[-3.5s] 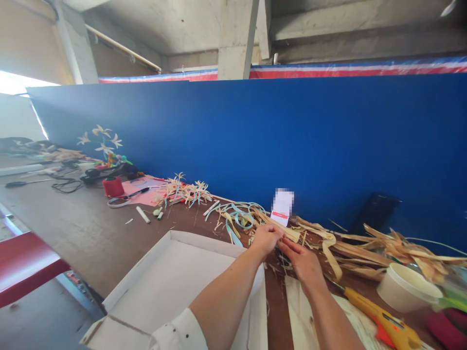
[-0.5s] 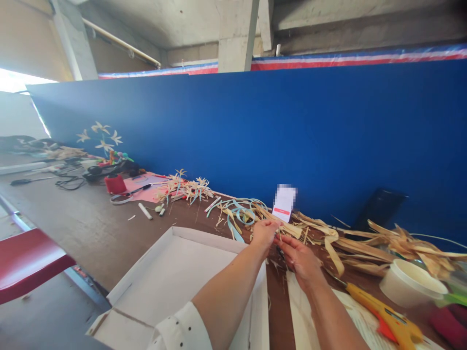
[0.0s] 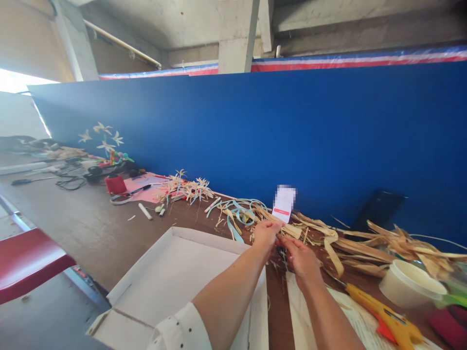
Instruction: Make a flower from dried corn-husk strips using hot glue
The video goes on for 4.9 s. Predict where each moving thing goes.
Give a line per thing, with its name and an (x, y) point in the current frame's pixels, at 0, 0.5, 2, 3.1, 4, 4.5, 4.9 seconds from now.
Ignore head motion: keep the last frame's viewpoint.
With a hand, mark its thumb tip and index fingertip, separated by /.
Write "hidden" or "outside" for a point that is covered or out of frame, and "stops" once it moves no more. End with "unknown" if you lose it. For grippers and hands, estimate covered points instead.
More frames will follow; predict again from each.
thin corn-husk strip: (279, 234) (286, 235) (284, 236) (283, 235) (288, 240) (283, 237) (283, 236)
left hand: (281, 223)/(284, 225) (289, 228)/(286, 233) (286, 231)/(285, 234) (284, 230)/(282, 232) (289, 230)/(286, 234) (286, 232)/(285, 234) (285, 226)/(288, 229)

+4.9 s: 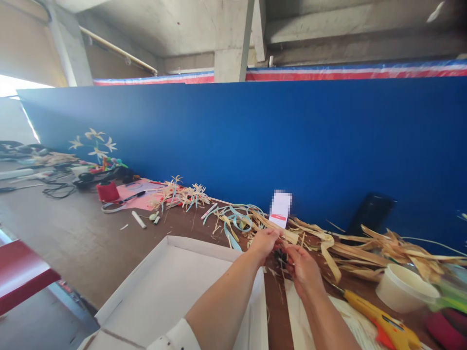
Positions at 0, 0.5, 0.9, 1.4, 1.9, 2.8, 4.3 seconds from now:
thin corn-husk strip: (281, 243) (281, 239) (291, 243) (292, 247) (294, 247) (293, 246) (272, 226)
black-handled scissors: (280, 256) hidden hidden hidden hidden hidden (296, 244)
left hand: (282, 232)/(286, 236) (280, 232)/(283, 237) (293, 248)/(295, 254) (294, 252)/(296, 258) (292, 253)/(294, 261) (292, 254)/(293, 257) (275, 224)/(273, 224)
right hand: (285, 244)/(286, 248) (286, 241)/(284, 251) (294, 240)/(292, 241) (294, 242)/(292, 245) (297, 241)/(295, 244) (296, 239)/(294, 240) (290, 245)/(292, 237)

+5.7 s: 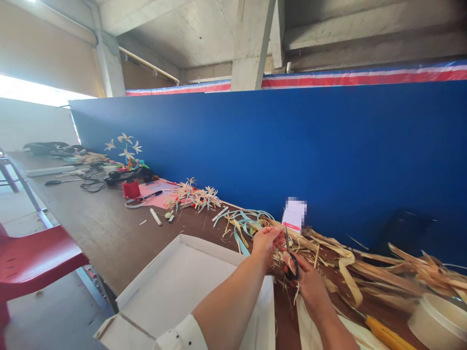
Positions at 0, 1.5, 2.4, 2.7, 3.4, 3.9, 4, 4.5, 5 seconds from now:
thin corn-husk strip: (282, 232) (287, 238) (298, 248) (304, 256) (306, 257) (306, 255) (306, 256) (303, 255) (306, 258)
black-handled scissors: (290, 259) (299, 272) (303, 277) stops
left hand: (281, 227)/(278, 231) (290, 233)/(285, 237) (301, 248)/(298, 250) (308, 261)/(307, 265) (305, 262)/(304, 261) (305, 263)/(305, 260) (307, 263)/(304, 259) (305, 258)/(303, 260) (307, 262)/(304, 260)
right hand: (285, 256)/(281, 250) (291, 272)/(304, 272) (308, 250)/(306, 249) (305, 252)/(305, 252) (313, 251)/(312, 250) (310, 252)/(312, 251) stops

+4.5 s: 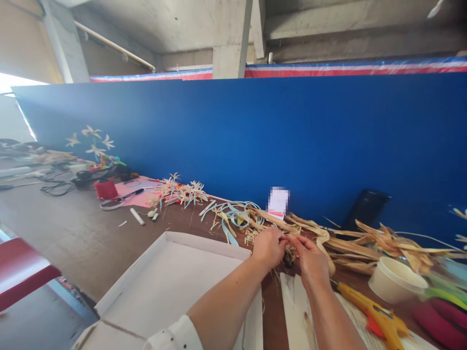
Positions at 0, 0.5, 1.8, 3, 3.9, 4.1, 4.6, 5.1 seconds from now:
thin corn-husk strip: (286, 238) (289, 240) (287, 240) (252, 257) (249, 270) (252, 271) (267, 254) (295, 256)
short corn-husk piece: hidden hidden hidden (295, 220) (296, 225) (303, 236) (294, 243) (302, 243)
left hand: (287, 241)/(286, 243) (290, 244)/(287, 243) (287, 245)/(287, 246) (250, 259)/(246, 262) (238, 280)/(238, 283) (241, 281)/(244, 282) (265, 257)/(264, 258) (298, 255)/(293, 256)
right hand: (290, 235)/(292, 235) (291, 235)/(293, 234) (298, 234)/(296, 234) (291, 237)/(298, 221) (300, 228)/(297, 228) (306, 234)/(301, 235) (297, 240)/(293, 241) (304, 242)/(301, 242)

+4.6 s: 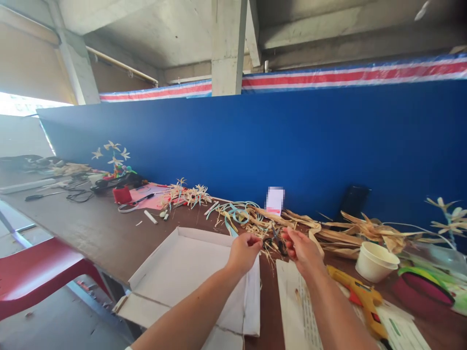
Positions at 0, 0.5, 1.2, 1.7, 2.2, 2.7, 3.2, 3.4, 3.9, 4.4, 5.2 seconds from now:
thin corn-husk strip: (263, 240) (285, 240) (293, 250) (291, 247) (270, 230) (271, 228) (274, 235) (275, 235) (258, 223) (248, 219) (272, 229)
short corn-husk piece: (285, 230) (293, 231) (293, 228) (292, 230) (291, 228) (283, 227) (278, 234) (279, 236) (290, 229) (259, 221) (275, 222)
left hand: (261, 243)/(260, 244) (287, 238)/(284, 241) (293, 253)/(289, 253) (291, 248)/(286, 250) (268, 225)/(268, 229) (269, 226)/(267, 229) (274, 231)/(271, 233) (277, 234)/(273, 236) (260, 220)/(258, 222) (247, 215)/(246, 217) (269, 234)/(270, 234)
right hand: (287, 227)/(285, 229) (294, 229)/(293, 231) (290, 231)/(290, 234) (289, 232)/(288, 236) (292, 237)/(294, 233) (287, 233)/(286, 228) (278, 236)/(279, 235) (279, 237)/(280, 238) (292, 229)/(292, 232) (260, 220)/(262, 226) (278, 221)/(277, 220)

